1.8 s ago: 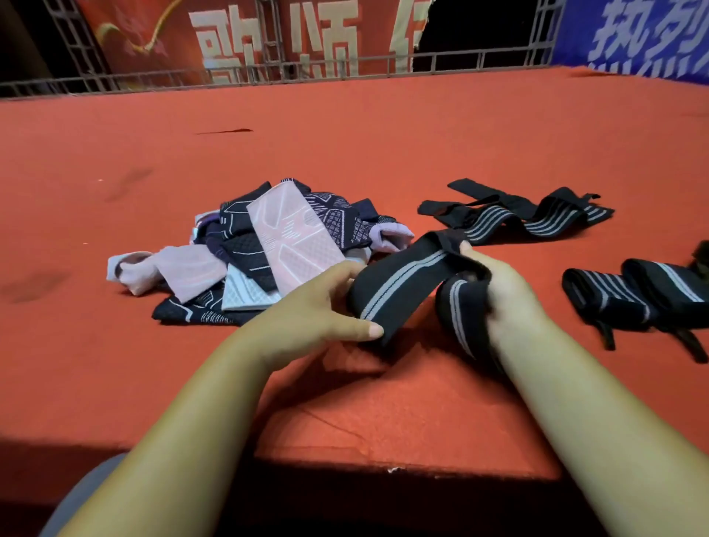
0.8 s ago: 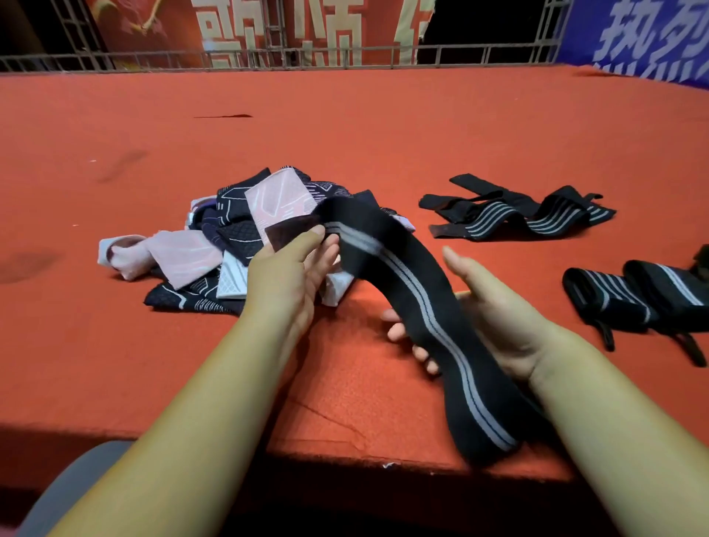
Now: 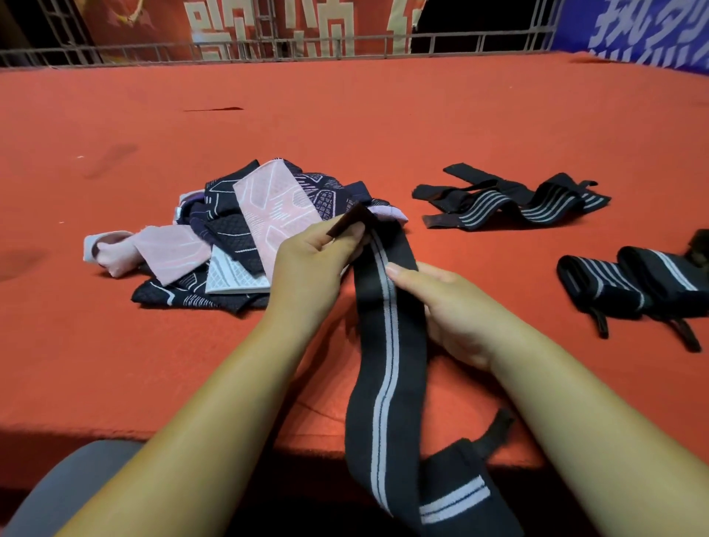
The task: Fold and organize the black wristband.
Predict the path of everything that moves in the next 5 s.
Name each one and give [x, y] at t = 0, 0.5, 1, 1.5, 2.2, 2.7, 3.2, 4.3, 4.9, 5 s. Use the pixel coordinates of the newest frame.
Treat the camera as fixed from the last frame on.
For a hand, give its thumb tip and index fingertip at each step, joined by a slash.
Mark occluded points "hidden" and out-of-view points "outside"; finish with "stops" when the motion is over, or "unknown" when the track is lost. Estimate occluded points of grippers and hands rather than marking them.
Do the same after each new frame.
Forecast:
black wrist wrap with double grey centre stripe: [390, 365] [402, 375] [404, 373] [406, 362] [402, 355] [397, 344] [402, 371] [401, 349] stops
left hand: [353, 229]/[363, 227] [384, 266]/[401, 246] [389, 294]/[410, 270] [369, 270]/[389, 247] [382, 290]/[388, 267] [368, 282]/[376, 257] [352, 295]/[381, 278] [385, 289]/[395, 290] [370, 290]/[383, 269] [371, 291]/[386, 272]
right hand: [387, 273]/[369, 281] [404, 302]/[376, 287] [418, 317]/[381, 282] [410, 295]/[383, 269] [402, 294]/[386, 292] [410, 301]/[388, 303] [425, 288]/[395, 291] [403, 276]/[398, 289] [416, 293]/[399, 269] [425, 278]/[403, 266]

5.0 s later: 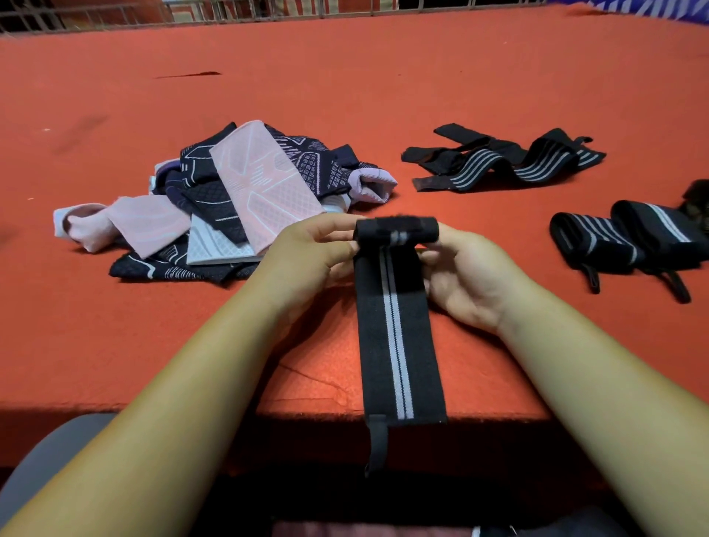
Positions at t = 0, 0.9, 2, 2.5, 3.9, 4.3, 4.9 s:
black wrist wrap with double grey centre stripe: [395, 310] [388, 292] [458, 241] [570, 191] stops
black wrist wrap with four grey stripes: [514, 164] [514, 164] [514, 164] [514, 164] [510, 168] [495, 156] [430, 157]
left hand: [358, 254]/[374, 234] [358, 237]/[370, 231] [413, 234]/[430, 214] [548, 198]/[551, 190] [466, 192]/[457, 187] [465, 141]/[467, 126] [405, 171]/[417, 123]
right hand: [415, 239]/[392, 228] [389, 248]/[386, 267] [485, 187]/[449, 213] [598, 183]/[598, 145] [620, 171]/[604, 162] [588, 170]/[571, 157] [448, 185]/[488, 119]

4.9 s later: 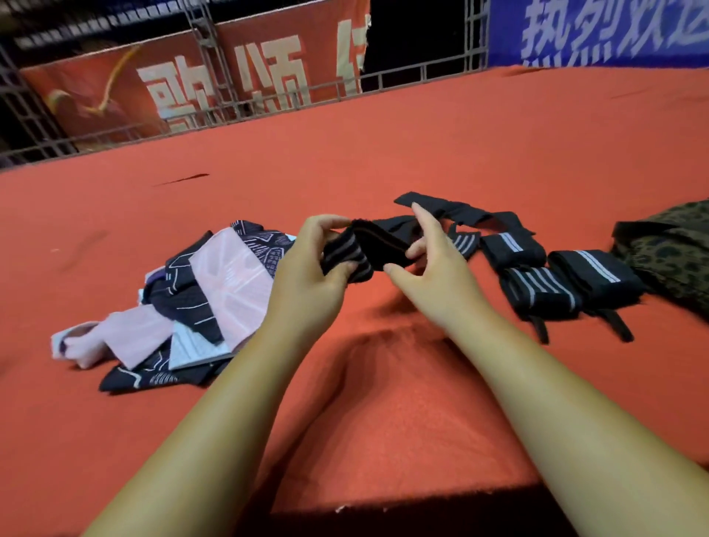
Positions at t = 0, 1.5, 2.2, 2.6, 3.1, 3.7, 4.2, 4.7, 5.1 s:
black wrist wrap with four grey stripes: [371, 244] [306, 413] [301, 416] [321, 391] [329, 424] [328, 421] [328, 415] [327, 413] [325, 409]
left hand: [344, 266]/[346, 228] [243, 309]/[249, 301] [264, 306]/[276, 306] [264, 310]/[275, 298] [276, 324]/[287, 315] [274, 322]/[285, 313] [279, 316]/[286, 315] [292, 357]/[290, 317] [289, 343]/[288, 317]
right hand: [389, 267]/[412, 208] [250, 396]/[261, 367] [288, 342]/[290, 356] [301, 327]/[295, 345] [313, 330]/[300, 338] [304, 334]/[300, 330] [311, 346]/[308, 323] [319, 355]/[302, 345] [323, 347]/[305, 342]

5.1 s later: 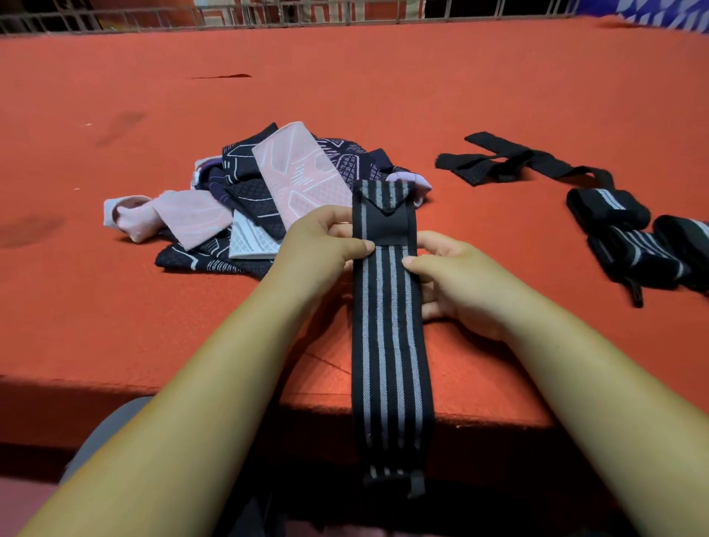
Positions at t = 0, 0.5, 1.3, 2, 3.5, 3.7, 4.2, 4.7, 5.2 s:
black wrist wrap with four grey stripes: [390, 327] [393, 343] [393, 341] [394, 324] [398, 313] [410, 313] [410, 289] [428, 286] [429, 269]
left hand: [367, 252]/[370, 225] [345, 258]/[382, 240] [357, 248]/[386, 229] [382, 258]/[393, 256] [375, 253]/[385, 234] [388, 256]/[407, 249] [397, 267]/[402, 232] [401, 276]/[416, 255] [421, 270]/[439, 262]
right hand: [404, 263]/[385, 255] [415, 266]/[390, 256] [405, 274]/[400, 254] [407, 250]/[410, 228] [406, 265]/[396, 244] [418, 270]/[407, 252] [422, 245]/[430, 212] [464, 235]/[432, 241] [453, 263]/[441, 228]

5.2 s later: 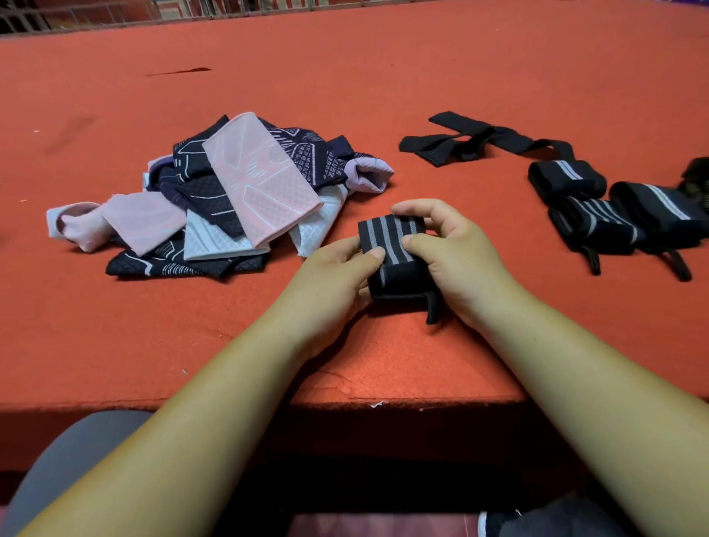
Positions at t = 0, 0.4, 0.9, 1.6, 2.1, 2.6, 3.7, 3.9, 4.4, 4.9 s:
black wrist wrap with four grey stripes: [394, 255] [397, 226] [501, 161] [633, 136] [615, 169] [621, 171] stops
black wristband with thin pinstripes: [445, 147] [445, 147] [445, 147] [445, 147] [445, 147] [449, 141] [513, 123] [481, 146] [402, 198] [367, 249]
left hand: [378, 256]/[397, 246] [387, 243]/[395, 219] [506, 184]/[499, 167] [630, 143]/[619, 141] [605, 162]/[597, 165] [482, 168]/[481, 163] [492, 116]/[507, 99] [465, 133]/[473, 114] [389, 214]/[391, 220] [315, 216]/[320, 195]
right hand: [411, 246]/[395, 211] [409, 221]/[408, 223] [545, 152]/[544, 147] outside/[707, 129] [703, 163]/[675, 144] [619, 150]/[591, 135] [560, 143]/[553, 110] [531, 159]/[531, 106] [432, 186]/[424, 150] [344, 267]/[331, 227]

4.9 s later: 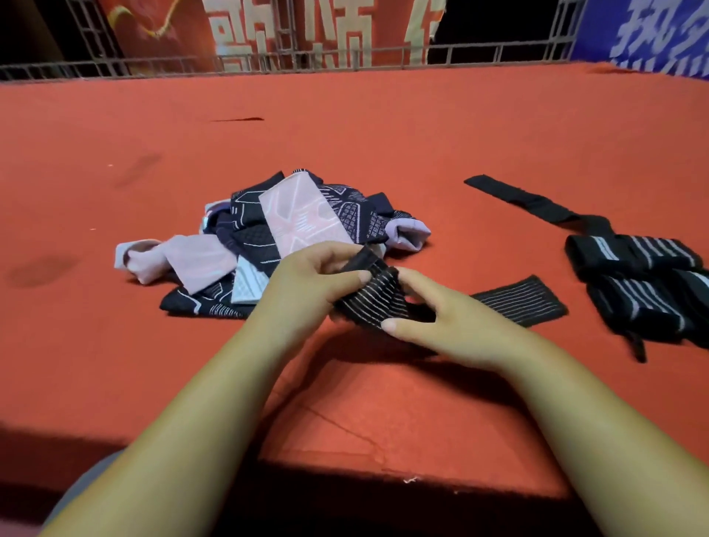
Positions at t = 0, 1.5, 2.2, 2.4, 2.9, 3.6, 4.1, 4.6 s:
black wristband with thin pinstripes: [404, 310] [391, 383] [392, 381] [392, 373] [397, 368] [398, 380] [397, 372] [400, 358]
left hand: [361, 278]/[367, 258] [383, 310]/[388, 298] [370, 299]/[362, 282] [374, 304]/[370, 297] [365, 298]/[375, 286] [380, 296]/[387, 299] [375, 286]/[384, 289] [372, 303]/[385, 287]
right hand: [384, 330]/[373, 288] [400, 305]/[377, 302] [412, 325]/[382, 300] [408, 320]/[384, 293] [420, 301]/[399, 278] [419, 304]/[413, 282] [410, 305]/[417, 329] [431, 300]/[403, 287]

